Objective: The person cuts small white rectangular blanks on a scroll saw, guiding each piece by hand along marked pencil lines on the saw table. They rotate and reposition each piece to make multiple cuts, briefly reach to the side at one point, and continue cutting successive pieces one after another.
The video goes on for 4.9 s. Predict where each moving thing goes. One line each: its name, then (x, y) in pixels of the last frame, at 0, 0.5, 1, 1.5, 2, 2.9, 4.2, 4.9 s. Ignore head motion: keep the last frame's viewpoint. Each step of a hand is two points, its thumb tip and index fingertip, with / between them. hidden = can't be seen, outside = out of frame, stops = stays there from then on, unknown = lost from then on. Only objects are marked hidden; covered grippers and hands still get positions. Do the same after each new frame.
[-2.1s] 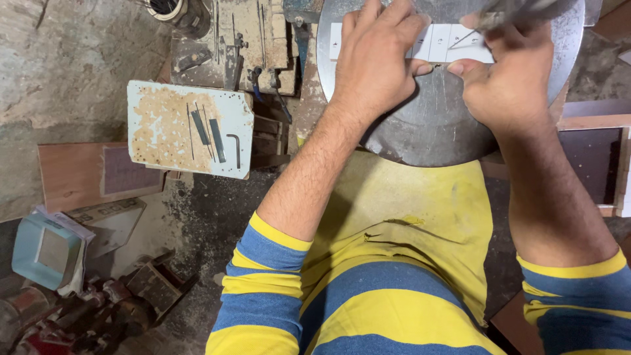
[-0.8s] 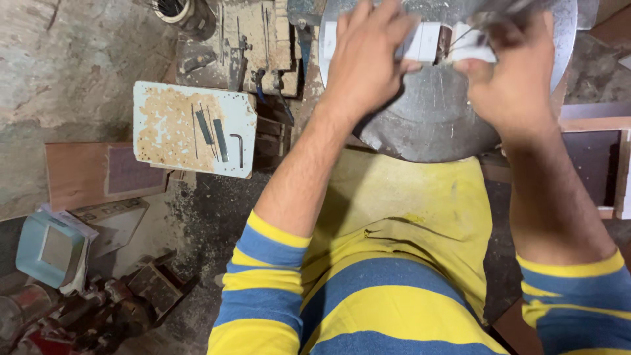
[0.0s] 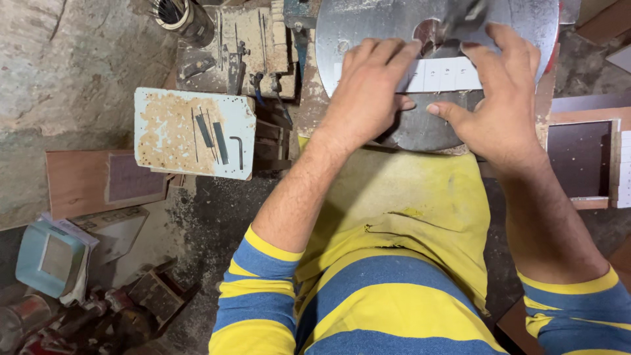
white marked strip of rectangular blanks: (426, 75) (426, 72) (427, 65) (428, 62) (429, 61) (432, 60) (433, 51) (436, 47)
left hand: (412, 103)/(416, 43) (411, 97)/(413, 52) (411, 89)/(414, 44) (413, 86)/(416, 40) (413, 84)/(416, 39) (415, 83)/(416, 39) (419, 73)/(419, 30) (421, 69)/(421, 26)
right hand: (433, 112)/(463, 57) (442, 93)/(447, 60) (445, 86)/(449, 57) (448, 82)/(451, 51) (446, 81)/(450, 51) (449, 84)/(454, 49) (453, 73)/(456, 40) (452, 66)/(464, 31)

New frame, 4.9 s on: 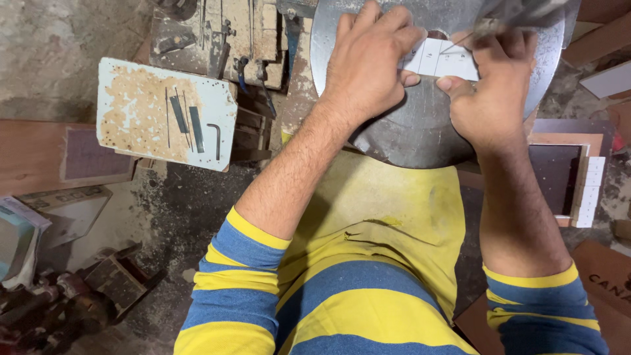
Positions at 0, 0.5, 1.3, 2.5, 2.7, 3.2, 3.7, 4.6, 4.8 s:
white marked strip of rectangular blanks: (434, 58) (434, 53) (436, 43) (432, 88) (435, 88) (426, 79) (426, 74) stops
left hand: (416, 79)/(421, 34) (418, 75)/(421, 34) (419, 61)/(421, 20) (414, 110)/(420, 65) (417, 108)/(425, 65) (406, 99)/(412, 55) (408, 95)/(416, 50) stops
right hand: (447, 79)/(464, 46) (440, 75)/(463, 34) (448, 67)/(467, 31) (445, 111)/(458, 74) (435, 117)/(450, 72) (437, 109)/(445, 70) (440, 101)/(448, 66) (442, 97)/(448, 63) (445, 98)/(447, 65)

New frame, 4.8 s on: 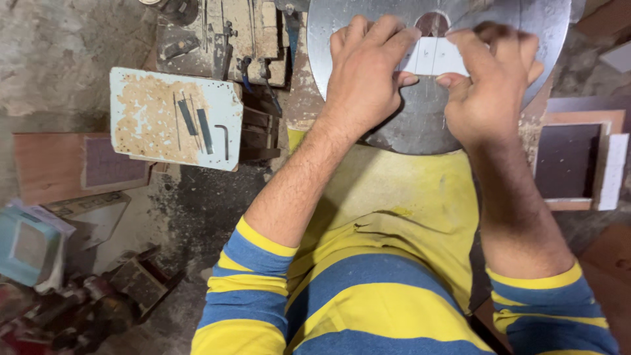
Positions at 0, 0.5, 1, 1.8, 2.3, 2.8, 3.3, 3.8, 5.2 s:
white marked strip of rectangular blanks: (429, 56) (429, 55) (431, 50) (433, 46) (433, 40) (435, 33) (437, 25) (435, 20) (431, 75)
left hand: (412, 78)/(416, 32) (410, 76)/(416, 31) (412, 72)/(417, 27) (413, 68)/(419, 21) (415, 61)/(420, 16) (418, 54)/(421, 10) (419, 47)/(423, 1) (421, 38)/outside (409, 97)/(420, 47)
right hand: (449, 82)/(449, 48) (448, 82)/(450, 47) (450, 76)/(450, 40) (451, 73)/(454, 35) (454, 67)/(455, 33) (455, 63)/(457, 22) (454, 56)/(468, 8) (458, 50)/(475, 0) (435, 101)/(437, 67)

